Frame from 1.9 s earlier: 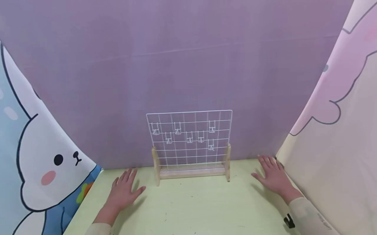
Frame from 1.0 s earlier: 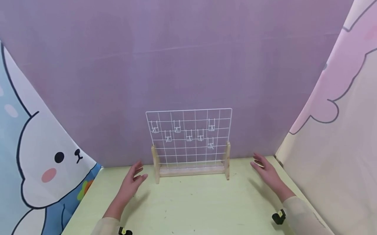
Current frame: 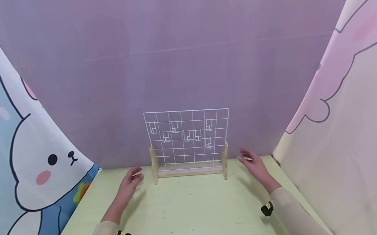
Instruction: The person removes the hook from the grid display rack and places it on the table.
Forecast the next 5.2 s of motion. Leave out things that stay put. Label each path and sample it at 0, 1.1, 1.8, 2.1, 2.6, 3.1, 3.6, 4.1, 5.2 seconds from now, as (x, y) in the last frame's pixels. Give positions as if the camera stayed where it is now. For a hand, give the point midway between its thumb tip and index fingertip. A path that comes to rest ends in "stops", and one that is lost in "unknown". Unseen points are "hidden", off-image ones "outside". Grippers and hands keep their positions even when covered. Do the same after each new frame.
left hand: (140, 171) (146, 175) (147, 177) (149, 178) (149, 176) (151, 164) (148, 142) (149, 133) (151, 131)
right hand: (239, 153) (225, 142) stops

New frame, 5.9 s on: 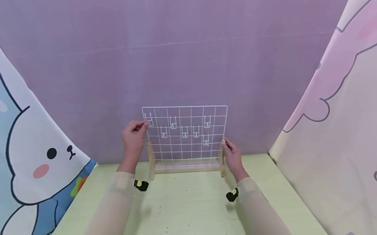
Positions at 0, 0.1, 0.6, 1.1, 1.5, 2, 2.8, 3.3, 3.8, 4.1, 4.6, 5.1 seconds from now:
white wire hook: (149, 120) (149, 119) (148, 124) (148, 134) (150, 139) (152, 144) (157, 154) (164, 161) (164, 167) (163, 169) (165, 171) (164, 174)
left hand: (146, 122) (145, 122) (143, 128) (143, 136) (144, 141) (146, 145) (152, 155) (157, 162) (158, 168) (158, 168) (160, 171) (159, 174)

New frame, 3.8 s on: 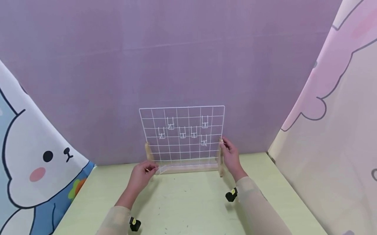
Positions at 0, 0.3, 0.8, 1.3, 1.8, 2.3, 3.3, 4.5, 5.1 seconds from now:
white wire hook: (162, 168) (161, 170) (163, 172) (162, 175) (161, 177) stops
left hand: (156, 169) (156, 169) (158, 172) (157, 175) (157, 176) (157, 175) (157, 167) (159, 139) (161, 139)

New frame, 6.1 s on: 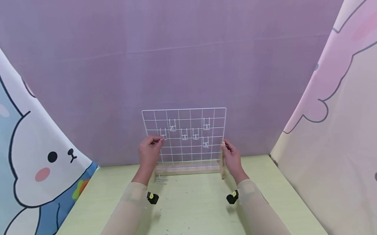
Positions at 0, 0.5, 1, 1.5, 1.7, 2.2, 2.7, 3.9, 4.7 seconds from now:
white wire hook: (163, 133) (161, 133) (161, 138) (163, 147) (166, 151) (170, 155) (172, 157) (175, 165) (176, 171)
left hand: (162, 139) (159, 138) (158, 144) (159, 152) (162, 155) (164, 157) (167, 158) (170, 165) (171, 169)

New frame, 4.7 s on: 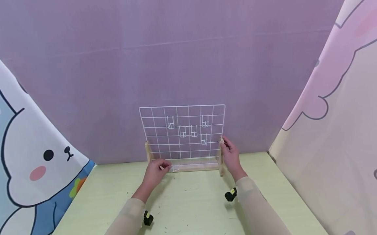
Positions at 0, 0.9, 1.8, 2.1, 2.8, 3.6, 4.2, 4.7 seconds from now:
white wire hook: (174, 168) (174, 173) (172, 174) stops
left hand: (169, 167) (169, 170) (170, 171) (170, 171) (169, 170) (169, 161) (171, 144) (169, 132)

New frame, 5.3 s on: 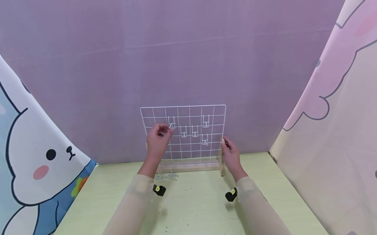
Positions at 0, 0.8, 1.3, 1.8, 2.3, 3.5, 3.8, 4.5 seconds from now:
white wire hook: (171, 123) (171, 122) (171, 120) (172, 120) (170, 127) (171, 142) (172, 145) (177, 150)
left hand: (170, 128) (168, 127) (167, 124) (166, 124) (165, 130) (165, 145) (167, 147) (171, 153)

